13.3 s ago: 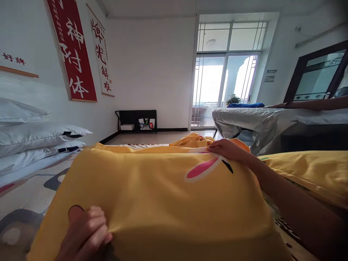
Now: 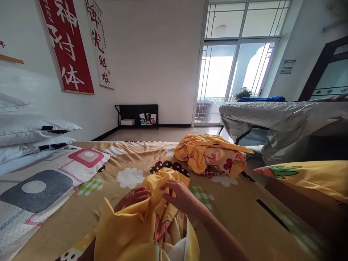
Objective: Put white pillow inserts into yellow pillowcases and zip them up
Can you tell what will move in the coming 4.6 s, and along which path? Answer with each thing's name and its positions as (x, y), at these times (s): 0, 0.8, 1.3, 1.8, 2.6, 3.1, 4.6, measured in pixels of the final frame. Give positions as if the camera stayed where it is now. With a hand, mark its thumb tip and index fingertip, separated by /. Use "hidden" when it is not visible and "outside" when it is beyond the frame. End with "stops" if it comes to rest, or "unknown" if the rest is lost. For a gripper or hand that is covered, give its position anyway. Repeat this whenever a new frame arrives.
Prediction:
empty yellow rabbit-print pillowcase: (148, 221) (154, 220) (158, 221) (160, 223) (152, 219) (152, 225) (149, 227)
right hand: (163, 202)/(157, 197) (179, 179)/(174, 175) (187, 174)/(185, 173) (188, 173)/(192, 171) (196, 166)/(198, 167) (175, 180)/(175, 178) (161, 219)/(154, 223)

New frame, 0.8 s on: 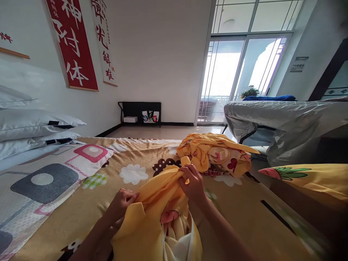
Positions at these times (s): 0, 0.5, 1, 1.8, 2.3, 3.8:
empty yellow rabbit-print pillowcase: (158, 216) (161, 217) (163, 219) (156, 215) (155, 221) (153, 223)
left hand: (139, 194)/(128, 206) (122, 200)/(133, 183) (144, 206)/(145, 204) (118, 180)/(115, 181) (128, 193)/(122, 178) (113, 186)/(114, 189)
right hand: (183, 177)/(178, 173) (191, 172)/(189, 171) (192, 172)/(195, 169) (200, 165)/(201, 165) (179, 178)/(178, 175) (164, 215)/(157, 219)

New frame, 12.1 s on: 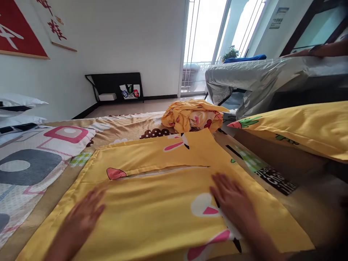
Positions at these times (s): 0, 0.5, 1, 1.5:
empty yellow rabbit-print pillowcase: (163, 194) (158, 202) (158, 198) (164, 190)
left hand: (101, 208)/(104, 190) (123, 214)/(132, 192) (78, 222)/(84, 202) (146, 153)/(142, 148)
right hand: (210, 190)/(210, 177) (171, 217)/(166, 196) (233, 199)/(224, 182) (169, 151)/(168, 146)

